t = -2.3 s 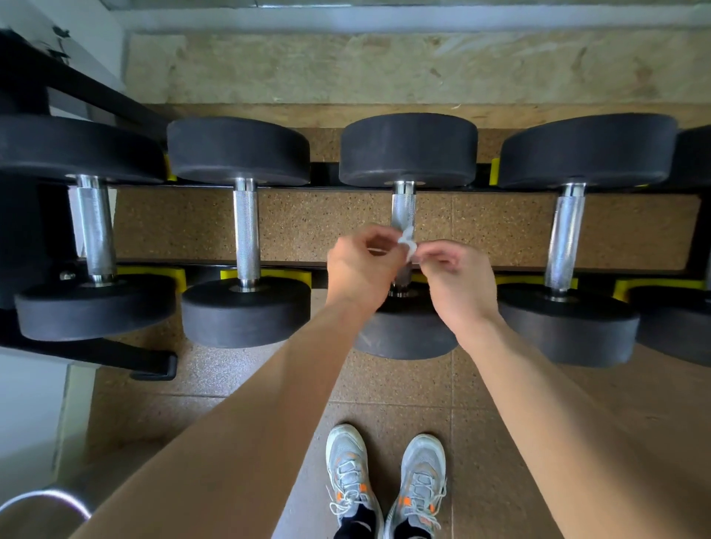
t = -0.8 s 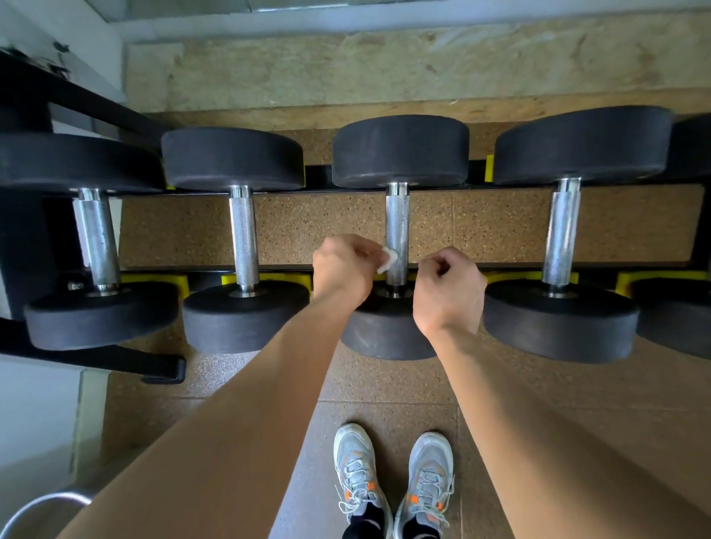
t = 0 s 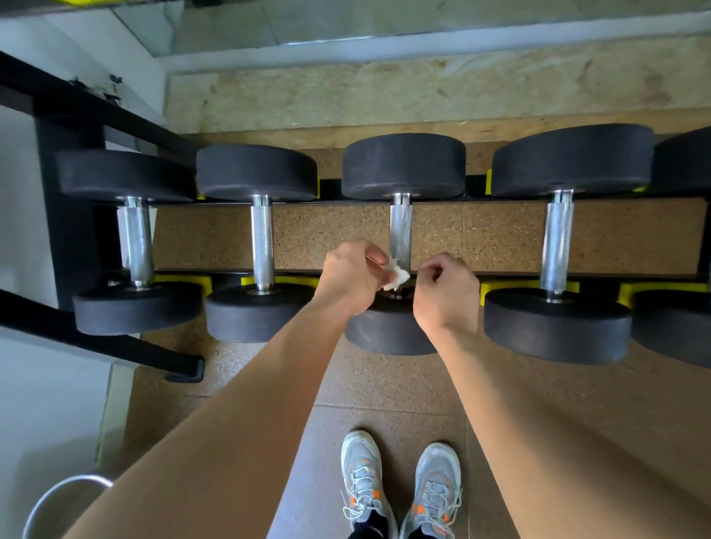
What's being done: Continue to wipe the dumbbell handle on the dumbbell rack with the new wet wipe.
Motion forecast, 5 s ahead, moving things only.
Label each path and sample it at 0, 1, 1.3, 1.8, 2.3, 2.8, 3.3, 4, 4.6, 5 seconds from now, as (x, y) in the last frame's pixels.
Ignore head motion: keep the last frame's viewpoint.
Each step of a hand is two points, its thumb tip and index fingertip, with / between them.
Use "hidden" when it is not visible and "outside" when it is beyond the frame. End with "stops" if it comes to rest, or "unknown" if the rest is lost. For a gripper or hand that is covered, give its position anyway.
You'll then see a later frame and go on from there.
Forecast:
white wet wipe: (397, 276) (259, 219) (258, 227) (258, 226) (254, 237) (258, 230) (262, 205) (260, 252) (260, 276) (261, 272)
left hand: (392, 272)/(388, 263) (250, 220)/(252, 215) (249, 222)/(252, 220) (249, 224)/(251, 222) (249, 234)/(247, 231) (254, 226)/(251, 224) (259, 212)/(256, 208) (259, 250)/(252, 251) (263, 276)/(247, 275) (262, 272)/(252, 273)
right hand: (430, 267)/(416, 272) (279, 271)/(269, 273) (277, 273)/(266, 277) (279, 273)/(273, 279) (278, 273)/(274, 280) (281, 273)/(275, 280) (280, 272)/(275, 280) (280, 273)/(275, 281) (281, 272)/(274, 281) (278, 270)/(271, 275)

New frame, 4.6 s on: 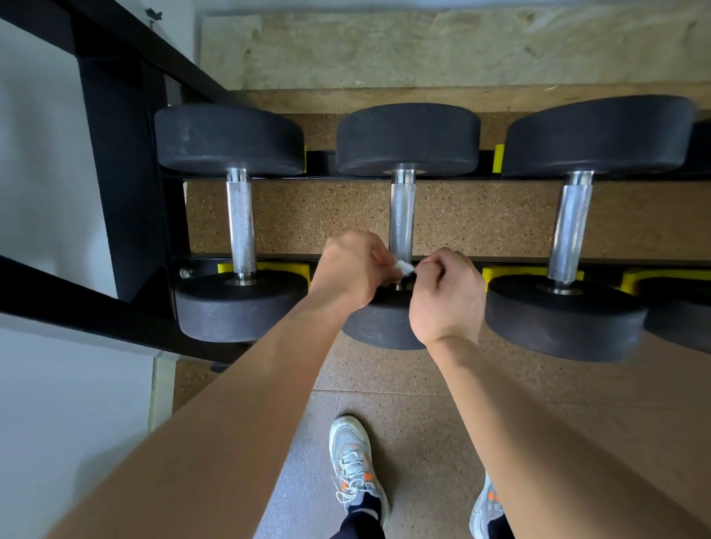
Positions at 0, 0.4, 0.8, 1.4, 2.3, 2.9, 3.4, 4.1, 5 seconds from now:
white wet wipe: (404, 268) (407, 264) (417, 251) (405, 198) (400, 203) (407, 199) (410, 257) (400, 232) (413, 231)
left hand: (404, 268)/(394, 268) (404, 263)/(400, 266) (412, 249)/(415, 243) (364, 238)/(373, 239) stops
right hand: (436, 264)/(422, 275) (433, 262)/(419, 267) (415, 252)/(414, 248) (413, 199)/(411, 195) (410, 205)/(409, 204) (411, 199)/(411, 202) (408, 256)/(411, 256) (401, 229)/(409, 229) (413, 233)/(414, 231)

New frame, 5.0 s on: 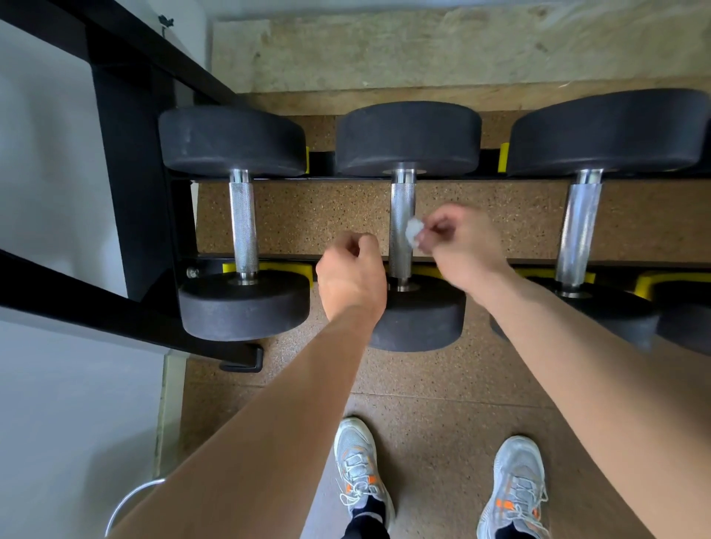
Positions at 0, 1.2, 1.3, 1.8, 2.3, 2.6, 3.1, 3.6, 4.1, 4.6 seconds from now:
white wet wipe: (414, 231) (264, 295) (244, 285) (224, 209) (236, 210) (238, 218) (241, 215) (235, 224) (239, 255) (239, 250)
left hand: (363, 239)/(377, 241) (264, 292)/(263, 281) (242, 279)/(238, 275) (219, 201)/(211, 195) (232, 205)/(229, 200) (236, 218)/(236, 213) (235, 209)/(237, 207) (231, 215)/(230, 211) (236, 245)/(235, 246) (233, 246)/(233, 242)
right hand: (414, 234)/(414, 231) (276, 299)/(238, 290) (272, 287)/(232, 278) (286, 259)/(274, 256) (283, 260)/(269, 262) stops

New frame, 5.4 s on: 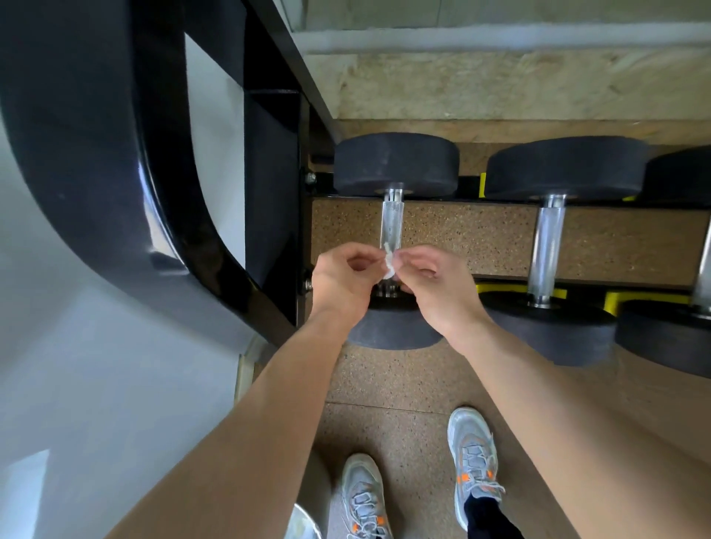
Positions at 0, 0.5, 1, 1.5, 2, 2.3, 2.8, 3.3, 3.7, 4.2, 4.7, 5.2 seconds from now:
white wet wipe: (389, 263) (400, 216) (397, 236) (401, 257) (401, 271) (383, 273) (382, 272) (402, 271) (397, 277) (386, 245) (377, 255) (381, 252)
left hand: (388, 260)/(385, 257) (347, 248)/(357, 237) (349, 247)/(360, 251) (348, 247)/(360, 250) (349, 248)/(362, 255) (349, 247)/(361, 253) (350, 246)/(362, 254) (348, 247)/(364, 255) (363, 253)/(373, 245) (379, 235)/(380, 234) (373, 244)/(375, 241) (374, 247)/(374, 246)
right hand: (390, 260)/(387, 259) (399, 217)/(398, 207) (398, 239)/(395, 236) (398, 258)/(397, 257) (397, 266)/(396, 263) (382, 265)/(381, 267) (389, 276)/(387, 275) (401, 262)/(399, 262) (395, 277)/(396, 276) (416, 263)/(406, 257) (421, 269)/(408, 267) (421, 269)/(410, 274)

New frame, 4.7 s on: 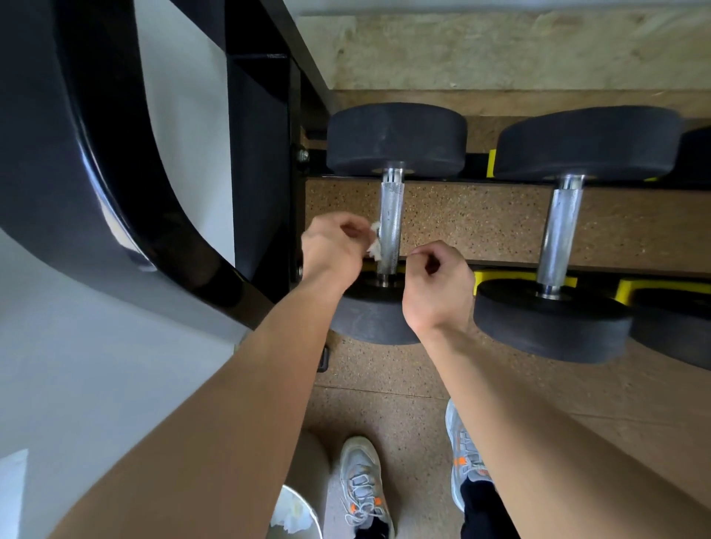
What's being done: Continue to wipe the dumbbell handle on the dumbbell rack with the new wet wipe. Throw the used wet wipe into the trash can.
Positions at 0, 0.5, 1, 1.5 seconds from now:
white wet wipe: (374, 242) (378, 238) (380, 291) hidden
left hand: (370, 230)/(372, 227) (371, 233)/(371, 232) (371, 283)/(374, 279) unknown

